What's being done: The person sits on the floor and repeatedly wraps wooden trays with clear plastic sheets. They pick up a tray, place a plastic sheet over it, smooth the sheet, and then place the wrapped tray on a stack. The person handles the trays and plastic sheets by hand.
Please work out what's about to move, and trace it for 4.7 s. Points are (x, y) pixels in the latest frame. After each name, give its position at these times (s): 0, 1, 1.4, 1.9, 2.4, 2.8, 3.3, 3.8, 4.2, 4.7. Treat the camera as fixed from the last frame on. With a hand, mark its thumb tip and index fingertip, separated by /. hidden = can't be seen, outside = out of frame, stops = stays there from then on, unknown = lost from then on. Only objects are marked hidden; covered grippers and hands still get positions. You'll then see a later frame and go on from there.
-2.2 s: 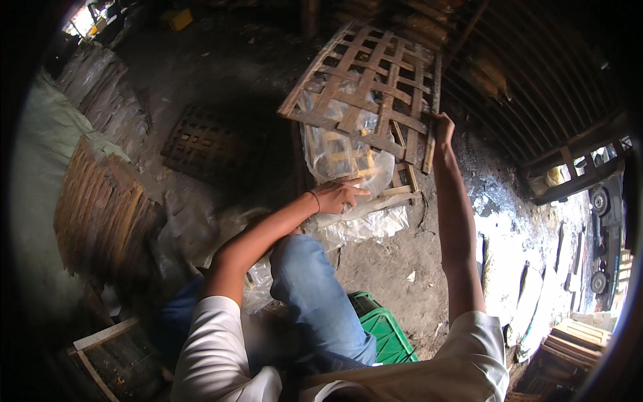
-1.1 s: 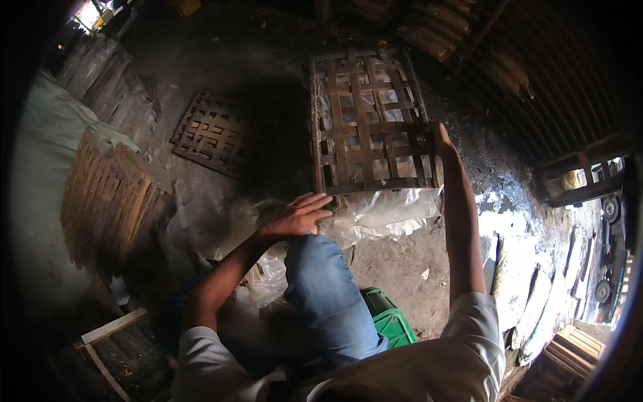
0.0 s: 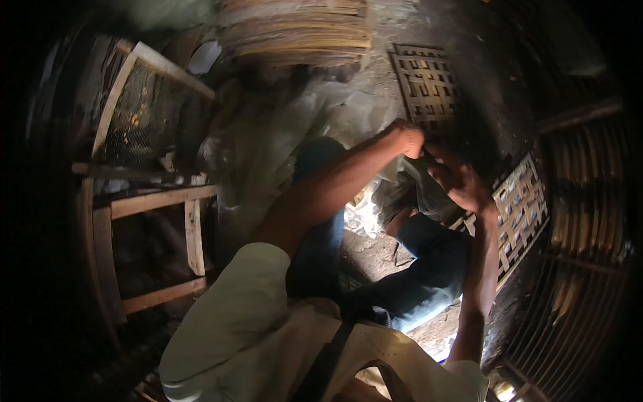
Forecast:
clear plastic sheet: hidden (285, 139) (254, 86) (359, 73) (445, 131) (473, 132) (491, 139) (467, 94) (433, 108) (440, 131)
left hand: (417, 155)/(416, 141) (271, 169)/(264, 165) (230, 76)/(235, 80) (340, 27)/(370, 44) (430, 79)/(440, 33) (454, 98)/(449, 102) (452, 98)/(434, 93) (431, 56)/(424, 72) (410, 45)/(407, 53) (417, 65)/(417, 54)
right hand: (435, 169)/(433, 152) (465, 188)/(464, 171) (440, 167)/(439, 147) (379, 118)/(429, 78) (481, 127)/(472, 123) (509, 159)/(506, 160) (555, 193)/(557, 199) (465, 142)/(459, 137) (486, 130)/(479, 130) (502, 152)/(496, 152)

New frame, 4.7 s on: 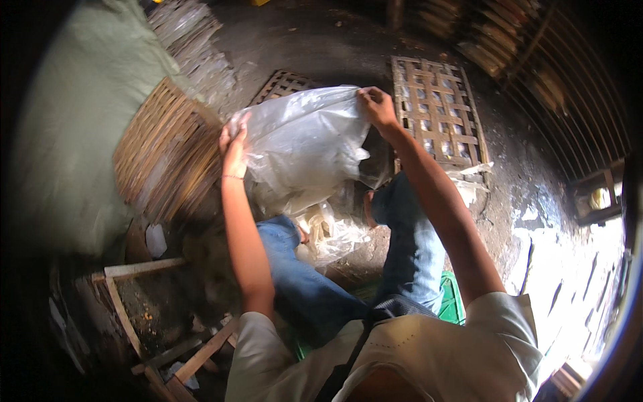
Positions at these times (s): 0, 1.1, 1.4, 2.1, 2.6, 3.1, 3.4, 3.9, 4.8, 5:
clear plastic sheet: (303, 139) (323, 173) (311, 164) (299, 132) (374, 107) (473, 49) (450, 95) (447, 106) (439, 113) (442, 108)
left hand: (243, 125)/(238, 117) (266, 175)/(269, 165) (255, 148)/(258, 134) (210, 163)/(225, 121) (313, 120)/(312, 120) (390, 53)/(389, 49) (384, 99)/(385, 98) (418, 126)/(421, 102) (382, 135)/(388, 132) (388, 127)/(394, 124)
right hand: (358, 92)/(356, 97) (363, 141)/(364, 140) (358, 120)/(354, 113) (347, 115)/(330, 115) (420, 70)/(418, 68) (529, 86)/(517, 80) (490, 130)/(480, 134) (465, 152)/(467, 144) (468, 144)/(465, 133) (475, 132)/(471, 120)

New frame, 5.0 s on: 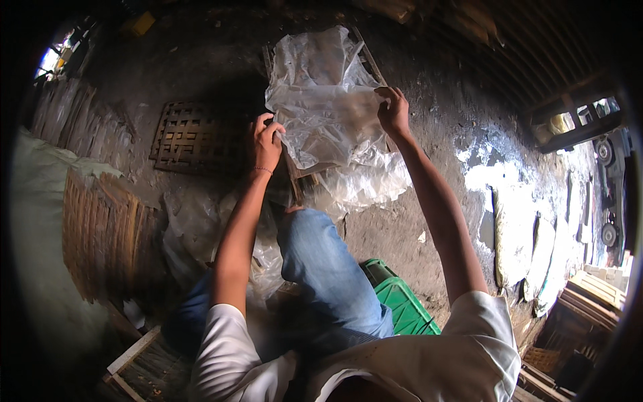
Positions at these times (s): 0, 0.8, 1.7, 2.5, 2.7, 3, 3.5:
clear plastic sheet: (325, 98) (317, 102) (291, 103) stops
woven bamboo lattice tray: (199, 138) (199, 138) (199, 138) (176, 148) (169, 149) (177, 146) (219, 135)
left hand: (275, 139)/(280, 134) (302, 152)/(299, 150) (240, 167)/(241, 169) (203, 159)/(203, 168) (192, 166)/(188, 174) (210, 170)/(203, 172) (241, 213)/(217, 217)
right hand: (387, 104)/(378, 91) (367, 110)/(372, 90) (374, 124)/(376, 100) (360, 120)/(355, 91) (311, 129)/(295, 92) (216, 158)/(220, 153) (237, 122)/(228, 129)

